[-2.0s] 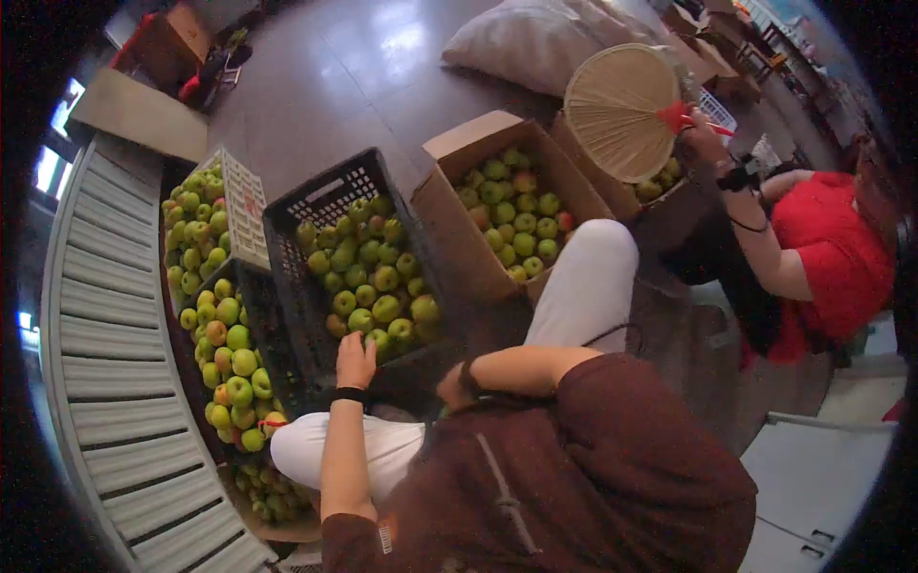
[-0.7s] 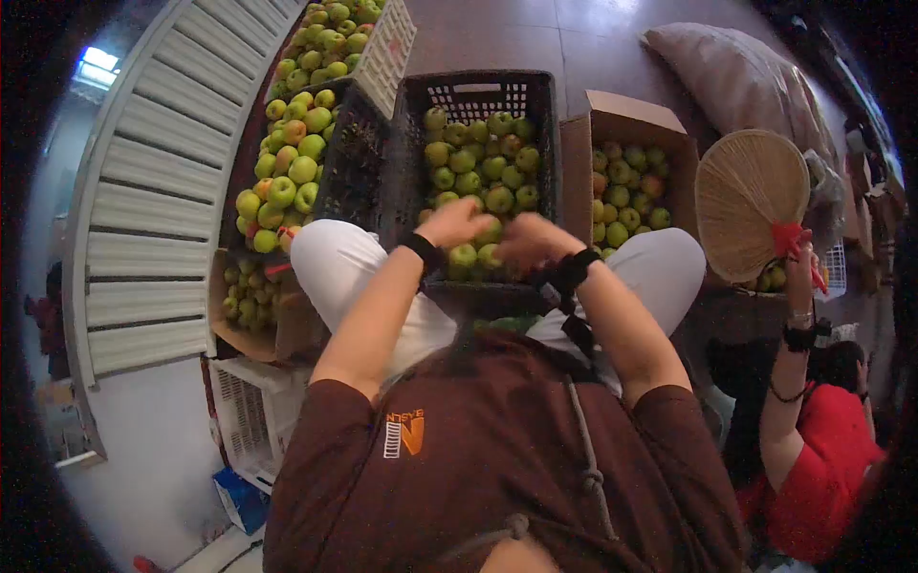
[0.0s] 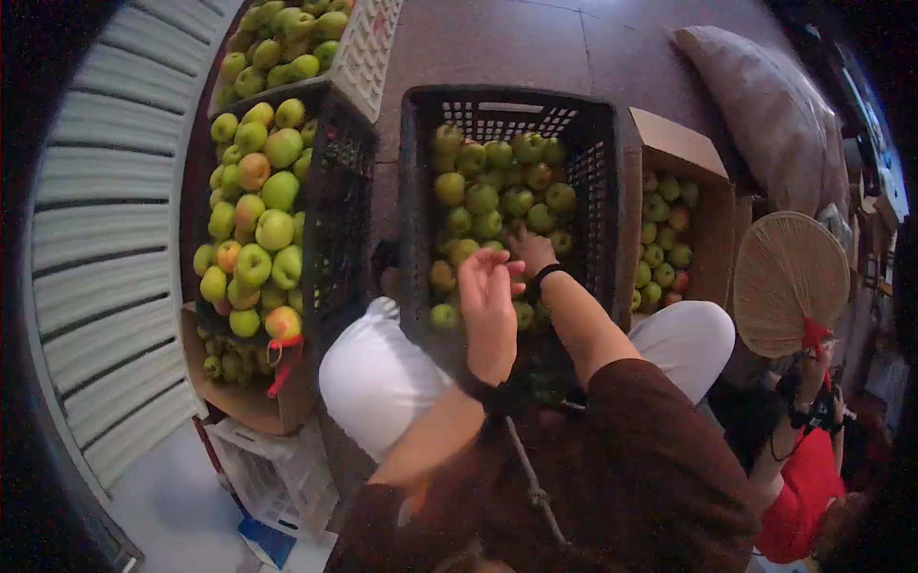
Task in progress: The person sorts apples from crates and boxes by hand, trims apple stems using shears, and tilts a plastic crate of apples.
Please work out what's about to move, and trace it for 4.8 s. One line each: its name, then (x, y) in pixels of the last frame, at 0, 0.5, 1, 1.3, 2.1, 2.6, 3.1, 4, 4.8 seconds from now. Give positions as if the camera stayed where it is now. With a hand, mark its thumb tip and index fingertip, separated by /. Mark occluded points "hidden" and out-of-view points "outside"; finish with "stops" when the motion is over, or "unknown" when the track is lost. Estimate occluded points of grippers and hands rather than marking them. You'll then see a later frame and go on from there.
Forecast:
green apple: hidden (535, 259) (540, 285) (539, 295) (703, 245) (640, 297) hidden hidden hidden
left hand: (499, 265)/(496, 251) (532, 247)/(521, 229) (520, 253)/(541, 263) (513, 265)/(528, 267) (525, 283)/(544, 287) (537, 270)/(551, 277) (520, 271)/(533, 275) (476, 253)/(482, 266) (474, 254)/(478, 266)
right hand: (515, 250)/(511, 236) (548, 225)/(531, 261) (560, 299)/(565, 280) (538, 316)/(551, 285) (695, 244)/(693, 241) (641, 298)/(647, 297) (811, 435)/(825, 436) (807, 422)/(816, 414) (809, 418)/(811, 412)

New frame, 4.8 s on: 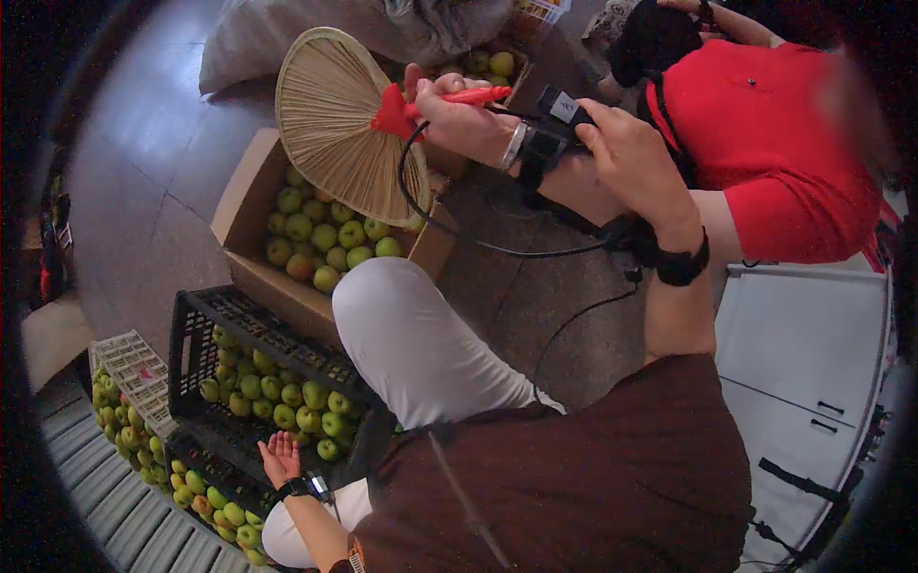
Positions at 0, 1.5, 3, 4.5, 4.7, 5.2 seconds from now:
right hand: (582, 127)/(582, 111) (449, 317)/(438, 298) (679, 138)/(674, 117) (587, 60)/(588, 55) (559, 72)/(587, 61) (543, 82)/(572, 59)

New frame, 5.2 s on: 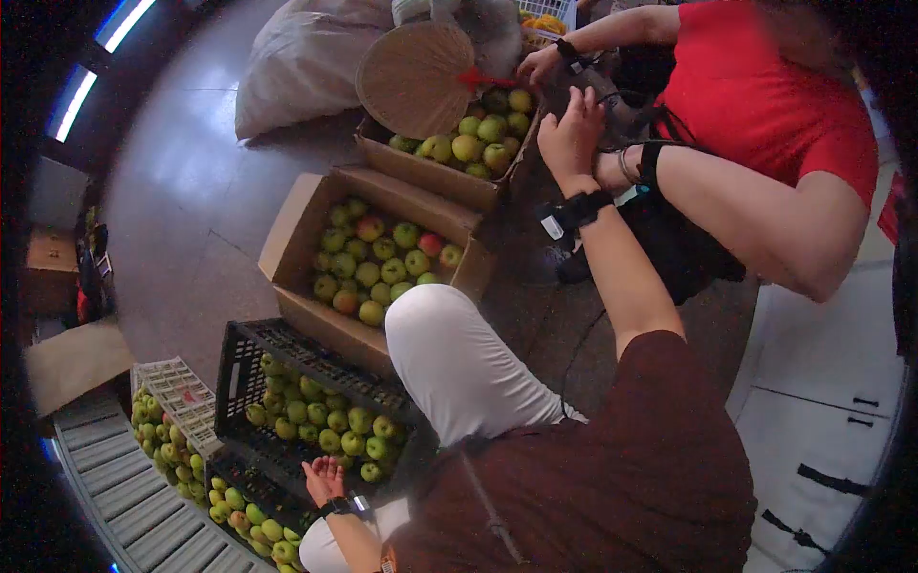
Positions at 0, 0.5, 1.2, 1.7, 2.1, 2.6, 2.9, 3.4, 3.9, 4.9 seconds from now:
left hand: (300, 461)/(317, 460) (268, 472)/(284, 465) (250, 522)/(257, 513) (233, 484)/(244, 476) (283, 492)/(290, 485) (236, 526)/(243, 514) (224, 496)/(232, 484) (294, 515)/(302, 508) (305, 498)/(316, 494) (298, 485)/(304, 481)
right hand: (555, 114)/(577, 88) (511, 235)/(513, 196) (406, 504)/(414, 498) (389, 527)/(398, 522) (409, 497)/(396, 491) (396, 499)/(391, 487) (398, 494)/(396, 487) (399, 498)/(400, 492) (403, 508)/(399, 496) (311, 460)/(310, 452)

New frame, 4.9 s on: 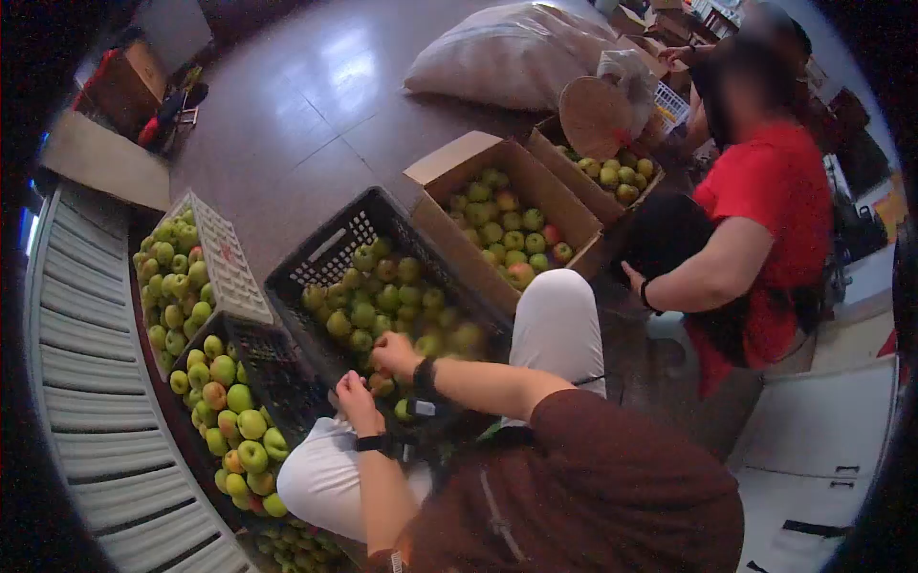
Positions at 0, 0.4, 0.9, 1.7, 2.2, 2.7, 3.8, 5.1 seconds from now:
green apple with orange blush: (429, 347) hidden hidden (418, 377) (417, 381) (413, 380) (424, 373) (482, 249)
left hand: (349, 371)/(353, 372) (361, 367)/(362, 368) (365, 367)/(369, 367) (409, 370)/(415, 366) (403, 381)/(409, 372) (394, 375)/(414, 374) (406, 369)/(414, 361) (391, 359)/(412, 357)
right hand: (375, 354)/(375, 348) (415, 366)/(415, 363) (415, 352)/(416, 335) (414, 393)/(403, 376) (419, 406)/(411, 367) (421, 411)/(410, 368) (435, 397)/(426, 359) (470, 260)/(476, 248)

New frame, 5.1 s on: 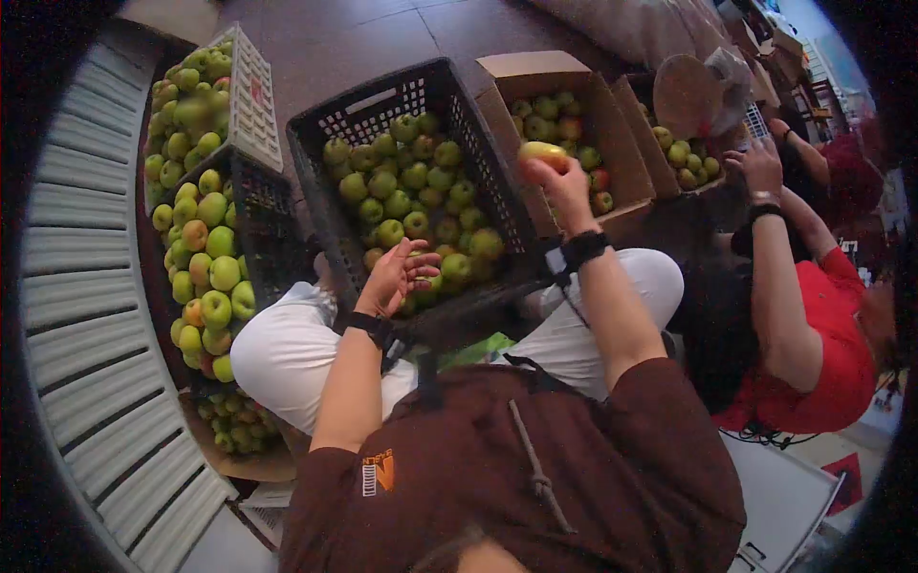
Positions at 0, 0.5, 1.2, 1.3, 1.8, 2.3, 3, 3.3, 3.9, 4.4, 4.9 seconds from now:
green apple with orange blush: (541, 160) (577, 204) (579, 198) (579, 197) hidden hidden hidden hidden hidden hidden hidden
large yellow-green apple with red streaks: (486, 245) (486, 245) (486, 245) (486, 245) (486, 245) (486, 245) (486, 245) (476, 245) (454, 244) (431, 243) (415, 244)
left hand: (404, 237)/(425, 243) (397, 235)/(412, 243) (396, 237)/(410, 244) (395, 236)/(408, 246) (395, 237)/(407, 245) (388, 245)/(400, 251) (385, 247)/(398, 254) (392, 243)/(404, 249) (399, 235)/(410, 247) (393, 234)/(392, 246) (418, 239)/(413, 233)
right hand: (533, 163)/(542, 154) (567, 212)/(590, 196) (582, 204)/(583, 194) (579, 204)/(581, 191) (538, 167)/(553, 158) (513, 248)/(540, 210) (504, 221)/(518, 201) (444, 224)/(448, 214) (477, 250)/(481, 241) (425, 255)/(428, 244) (412, 275)/(417, 228)

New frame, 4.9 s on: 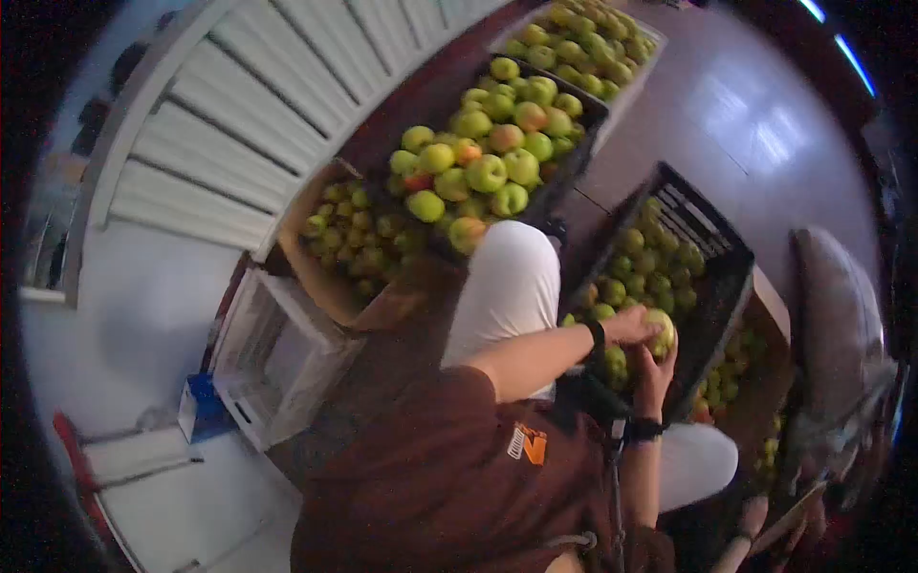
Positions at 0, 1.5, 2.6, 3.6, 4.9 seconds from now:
large yellow-green apple with red streaks: (657, 331) (675, 342) (728, 394) (687, 338) (411, 303)
left hand: (660, 330)/(647, 318) (677, 342)/(667, 326) (668, 312)/(662, 310) (684, 308)/(692, 324) (388, 302)/(410, 268)
right hand: (644, 346)/(671, 326) (682, 349)/(672, 336) (739, 390)/(732, 390) (702, 350)/(694, 338) (659, 381)/(656, 371)

